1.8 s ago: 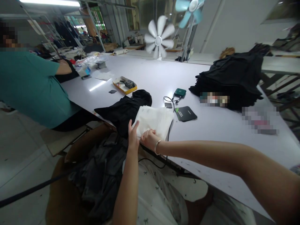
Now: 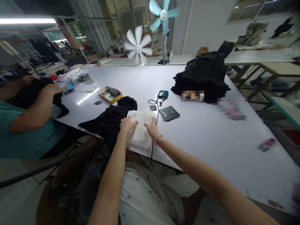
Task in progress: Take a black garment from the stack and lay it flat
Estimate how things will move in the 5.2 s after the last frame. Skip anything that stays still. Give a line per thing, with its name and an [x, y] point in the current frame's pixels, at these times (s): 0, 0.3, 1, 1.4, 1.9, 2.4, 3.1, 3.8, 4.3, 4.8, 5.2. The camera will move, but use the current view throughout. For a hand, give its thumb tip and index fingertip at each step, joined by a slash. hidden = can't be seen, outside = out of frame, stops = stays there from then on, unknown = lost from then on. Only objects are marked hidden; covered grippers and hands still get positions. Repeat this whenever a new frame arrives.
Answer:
black hooded garment: hidden hidden [204, 69] [205, 68] [211, 112] [217, 152] [254, 176] [234, 129] [222, 155] [219, 155] [214, 152]
left hand: [137, 122]/[130, 119] [138, 118]/[128, 113] [139, 118]/[133, 114] [140, 118]/[133, 114] [144, 119]/[137, 114] [214, 161]/[204, 145] [198, 126]/[195, 125] [172, 129]/[171, 126] [168, 132]/[164, 129] [175, 129]/[174, 130] [174, 128]/[173, 128]
right hand: [144, 123]/[153, 117] [141, 127]/[150, 118] [177, 84]/[175, 79] [178, 76]/[180, 77] [221, 135]/[213, 136] [245, 171]/[232, 156] unknown

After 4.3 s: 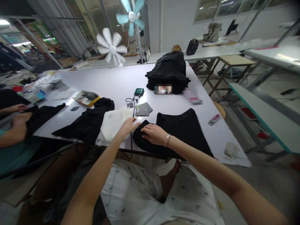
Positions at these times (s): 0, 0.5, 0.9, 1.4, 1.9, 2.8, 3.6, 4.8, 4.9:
black hooded garment: [176, 133] [175, 133] [172, 131] [169, 135] [172, 137] [172, 133] [178, 130] stops
left hand: [140, 124]/[137, 121] [144, 119]/[144, 121] [144, 119]/[144, 120] [147, 117]/[148, 114] [157, 113]/[155, 114] [167, 135]/[163, 125] [146, 128]/[144, 131] [177, 155]/[179, 141] [177, 159]/[179, 143]
right hand: [145, 138]/[143, 133] [142, 149]/[141, 134] [145, 139]/[143, 134] [170, 116]/[168, 114] [192, 108]/[193, 108] [169, 127]/[167, 118] [160, 140]/[155, 130] [220, 148]/[220, 152] [225, 145]/[223, 148]

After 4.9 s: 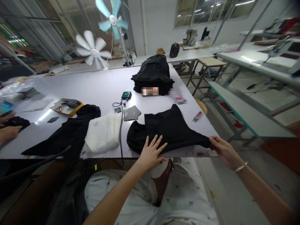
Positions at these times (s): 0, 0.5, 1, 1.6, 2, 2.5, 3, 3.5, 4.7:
black hooded garment: [166, 131] [165, 133] [164, 133] [168, 135] [168, 133] [168, 134] [167, 133] [166, 134] [156, 131]
left hand: [167, 160]/[168, 144] [152, 152]/[153, 146] [137, 154]/[135, 165] [141, 153]/[142, 161] [139, 155]/[140, 164] [139, 153]/[139, 162] [133, 132]/[128, 132] [129, 128]/[128, 122] [137, 136]/[138, 126]
right hand: [207, 139]/[206, 142] [194, 141]/[192, 131] [178, 144]/[177, 134] [141, 148]/[136, 145] [140, 151]/[135, 144] [145, 152]/[140, 149] [141, 150]/[137, 143] [137, 149]/[134, 141] [138, 146]/[135, 143]

